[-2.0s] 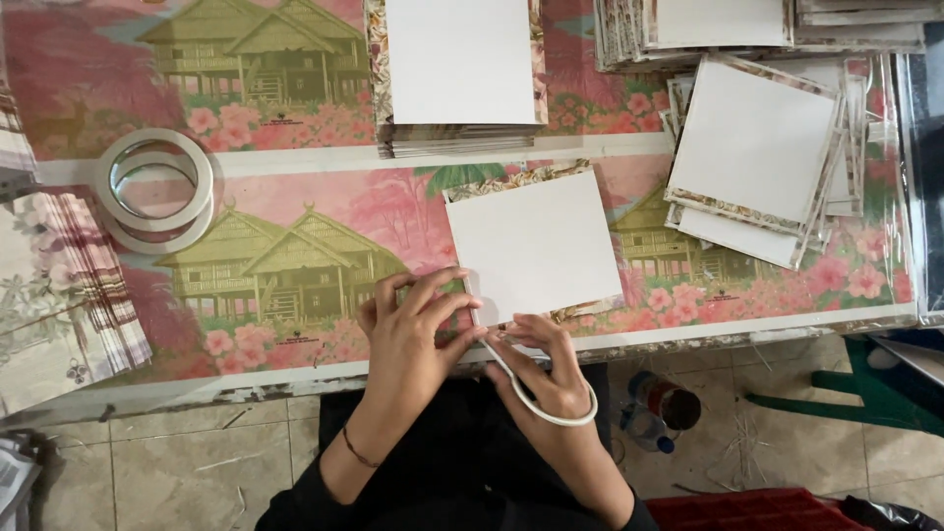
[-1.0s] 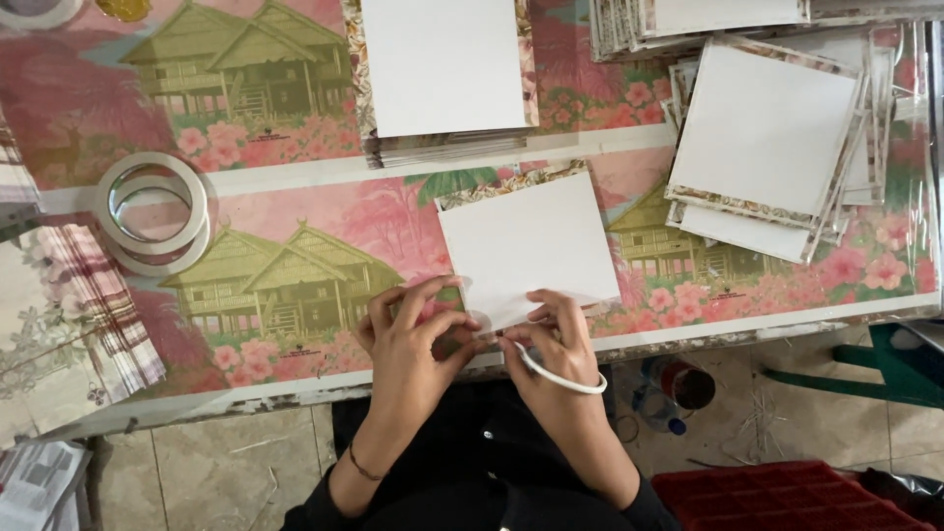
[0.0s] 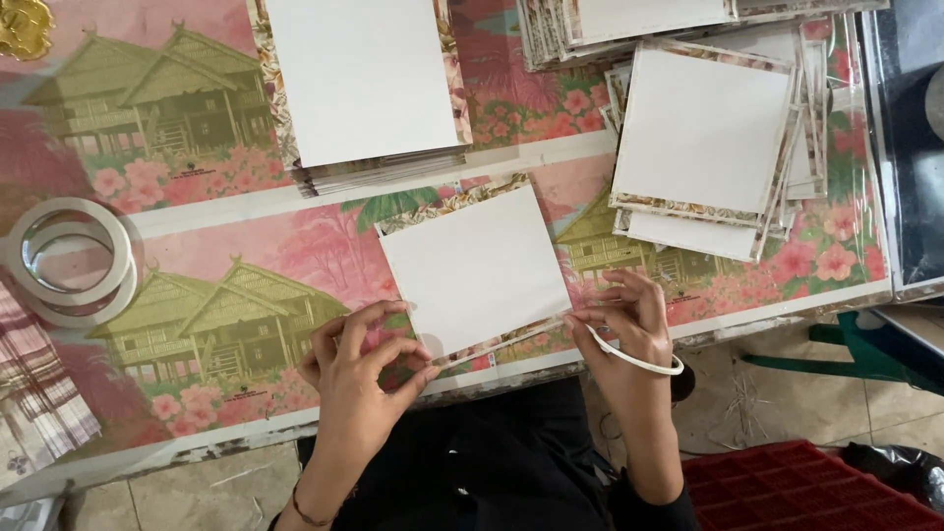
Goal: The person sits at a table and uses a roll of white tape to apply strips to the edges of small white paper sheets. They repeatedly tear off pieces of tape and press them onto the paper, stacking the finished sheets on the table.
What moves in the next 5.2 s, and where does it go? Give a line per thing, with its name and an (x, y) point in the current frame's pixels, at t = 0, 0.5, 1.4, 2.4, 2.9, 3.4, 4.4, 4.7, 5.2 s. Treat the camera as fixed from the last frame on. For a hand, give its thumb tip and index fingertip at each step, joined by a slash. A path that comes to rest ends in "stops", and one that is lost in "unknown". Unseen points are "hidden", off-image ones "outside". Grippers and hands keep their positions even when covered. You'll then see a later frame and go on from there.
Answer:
thin white tape roll: (636, 353) (613, 380) (501, 416) (508, 453) (528, 404) (531, 388) stops
left hand: (436, 370)/(425, 362) (416, 348)/(409, 328) (427, 379)/(436, 361) (438, 361)/(434, 344) (437, 373)/(432, 353) (449, 382)/(436, 380) (447, 369)/(436, 371) (443, 371)/(431, 368) (441, 371)/(426, 355)
right hand: (571, 317)/(575, 317) (552, 351)/(563, 347) (446, 398)/(447, 385) (451, 413)/(440, 394) (469, 370)/(473, 371) (466, 364)/(477, 368) (470, 359)/(477, 363) stops

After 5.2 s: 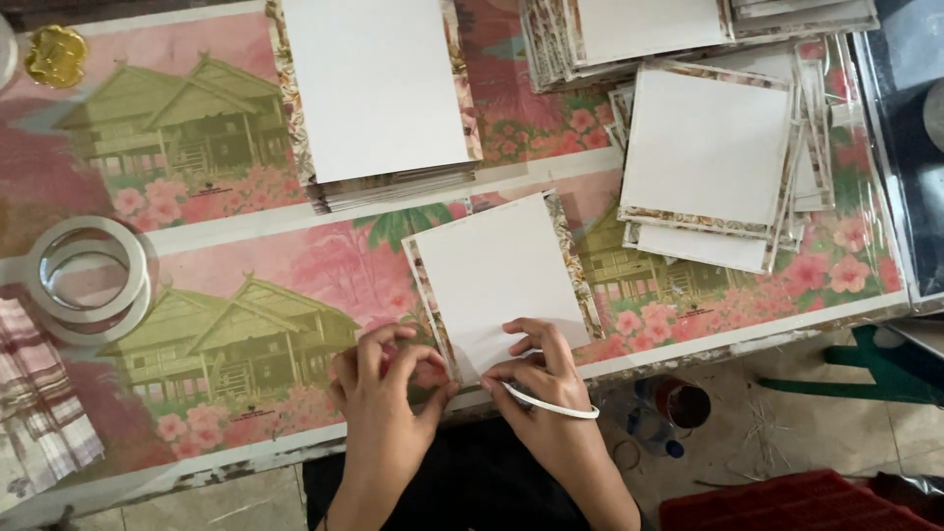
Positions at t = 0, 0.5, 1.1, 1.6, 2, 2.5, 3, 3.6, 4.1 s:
thin white tape roll: (552, 401) (692, 369) (653, 370) (559, 427) (520, 416) (527, 453) (540, 457) (547, 424) (548, 397)
left hand: (453, 389)/(439, 373) (454, 395)/(448, 372) (453, 392)/(445, 366) (481, 370)/(465, 318) (451, 382)/(449, 340) (449, 374)/(450, 340) (460, 385)/(448, 343) (452, 389)/(446, 343) (469, 382)/(456, 359)
right hand: (489, 377)/(491, 377) (612, 335)/(617, 333) (602, 340)/(605, 329) (511, 406)/(516, 409) (469, 390)/(468, 386) (464, 418)/(461, 398) (482, 413)/(476, 399) (485, 386)/(481, 385) (478, 370)/(492, 376)

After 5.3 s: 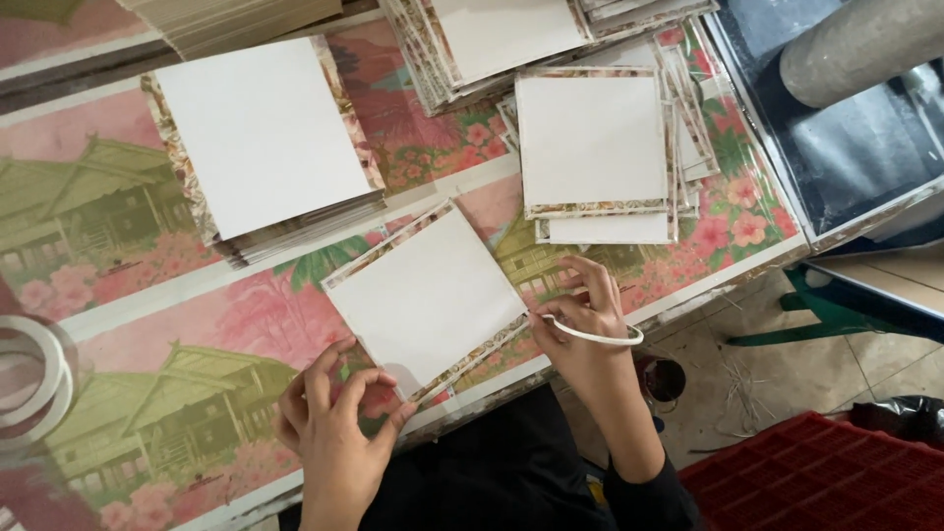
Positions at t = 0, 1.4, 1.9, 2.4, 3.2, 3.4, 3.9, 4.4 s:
thin white tape roll: (597, 330) (616, 426) (708, 363) (681, 266) (520, 429) (458, 449) (422, 440) (418, 447)
white sheet with floral borders: (426, 301) (402, 318) (558, 290) (588, 165) (584, 158) stops
white sheet with floral borders: (263, 136) (263, 136) (263, 136) (261, 143) (361, 336) stops
left hand: (412, 409)/(394, 393) (494, 380)/(469, 338) (440, 425)/(414, 369) (304, 263)/(248, 191) (364, 430)/(338, 397) (333, 428)/(325, 412) (328, 434)/(315, 419) (344, 435)/(323, 421)
right hand: (534, 314)/(542, 318) (557, 405)/(553, 389) (640, 335)/(679, 299) (620, 235)/(663, 198) (455, 395)/(453, 376) (382, 435)/(378, 426) (351, 438)/(352, 438) (349, 435)/(350, 434)

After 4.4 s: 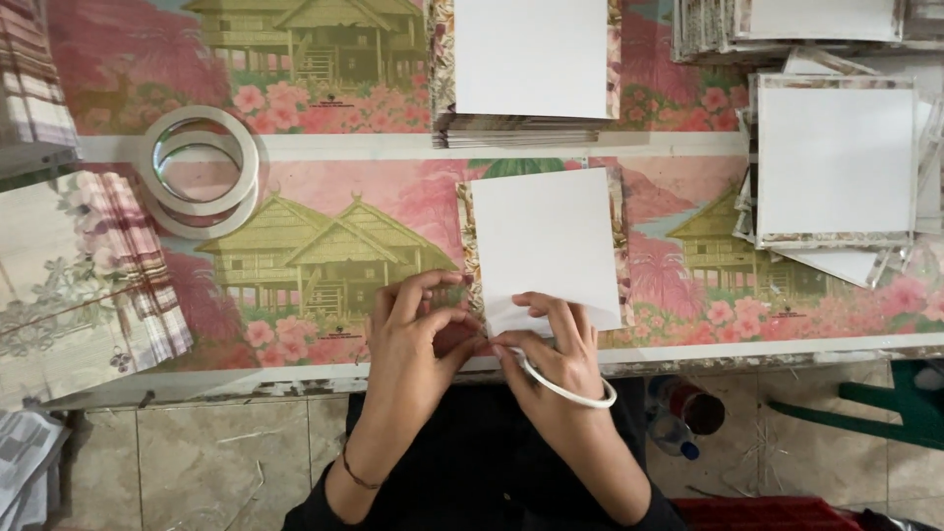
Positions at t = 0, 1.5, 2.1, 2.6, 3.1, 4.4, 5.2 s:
thin white tape roll: (569, 382) (624, 406) (628, 418) (630, 386) (644, 388) (634, 392) (644, 386)
white sheet with floral borders: (544, 252) (615, 266) (618, 258) stops
left hand: (490, 344)/(475, 323) (552, 341)/(552, 320) (543, 334)/(543, 309) (536, 339)/(539, 328) (544, 344)/(539, 327) (563, 324)/(553, 295) (545, 341)/(551, 306)
right hand: (500, 345)/(503, 345) (567, 362)/(568, 362) (570, 366)/(571, 347) (573, 339)/(574, 344) (579, 340)/(585, 336) (584, 354)/(587, 355) (579, 338)/(586, 343)

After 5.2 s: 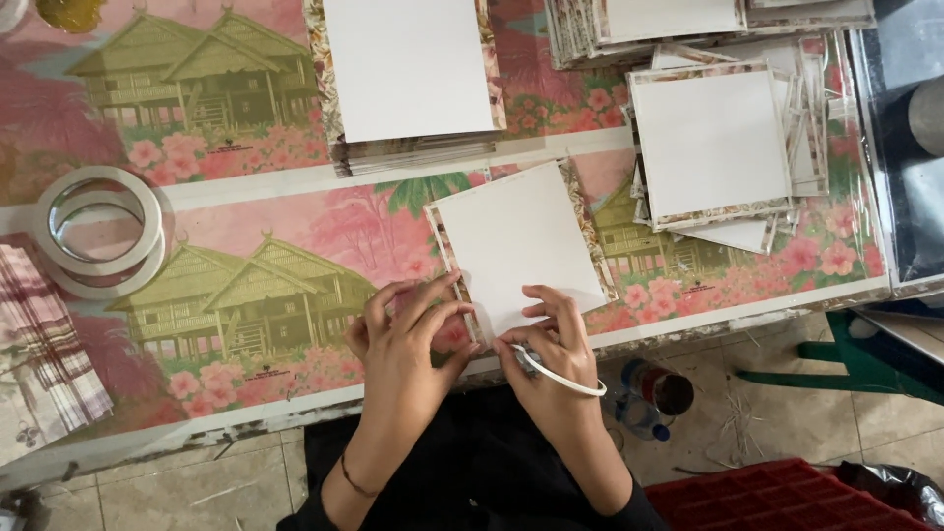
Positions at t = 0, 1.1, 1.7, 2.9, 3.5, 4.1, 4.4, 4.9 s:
thin white tape roll: (563, 375) (561, 365) (562, 364) (678, 319) (617, 373) (535, 376) (539, 380) (545, 399)
left hand: (471, 346)/(470, 311) (469, 351)/(473, 315) (481, 348)/(473, 317) (482, 349)/(471, 324) (423, 311)/(416, 292) (463, 331)/(465, 318) (461, 328)/(463, 317) (464, 319)/(455, 306)
right hand: (499, 338)/(506, 342) (500, 337)/(507, 339) (503, 336)/(507, 338) (614, 294)/(619, 290) (565, 350)/(571, 358) (481, 347)/(477, 343) (477, 361)/(478, 317) (490, 359)/(489, 338)

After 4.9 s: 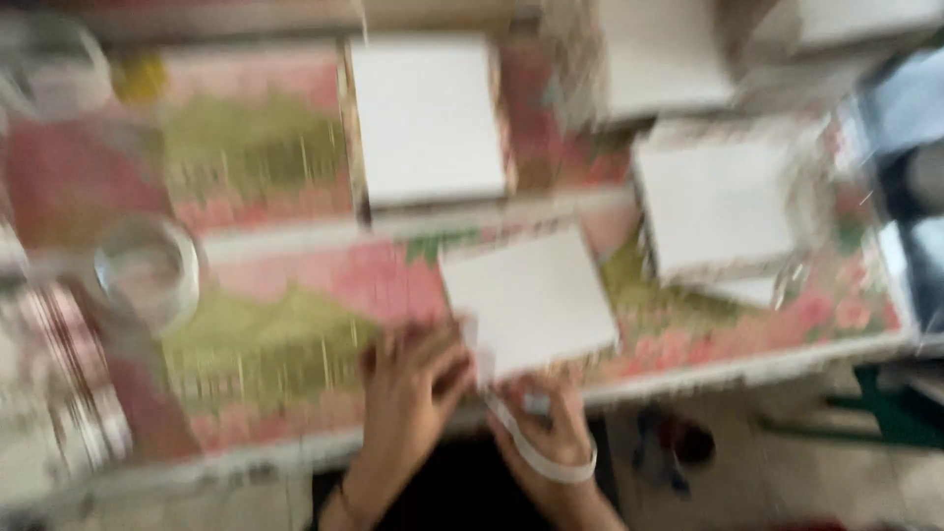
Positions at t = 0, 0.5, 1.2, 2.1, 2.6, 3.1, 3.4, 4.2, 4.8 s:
thin white tape roll: (553, 450) (557, 432) (558, 419) (684, 378) (646, 406) (648, 418) (650, 457) (829, 407) (642, 438)
white sheet with floral borders: (528, 302) (518, 295) (525, 287) (532, 287) (513, 294) (508, 297) (507, 302) (727, 278) (731, 198)
white sheet with floral borders: (429, 119) (429, 119) (429, 119) (429, 119) (429, 119) (429, 119) (429, 119) (429, 119) (480, 303)
left hand: (474, 365)/(466, 351) (481, 380)/(469, 357) (476, 388)/(475, 364) (483, 387)/(477, 365) (458, 379)/(436, 361) (560, 382)/(567, 337) (567, 388)/(559, 334) (442, 265)/(443, 204) (473, 386)/(478, 360)
right hand: (499, 406)/(499, 385) (497, 391)/(496, 387) (497, 380)/(499, 384) (615, 341)/(621, 343) (581, 369)/(596, 367) (590, 380)/(589, 374) (597, 408)/(598, 411) (758, 358)/(802, 341) (586, 388)/(586, 378)

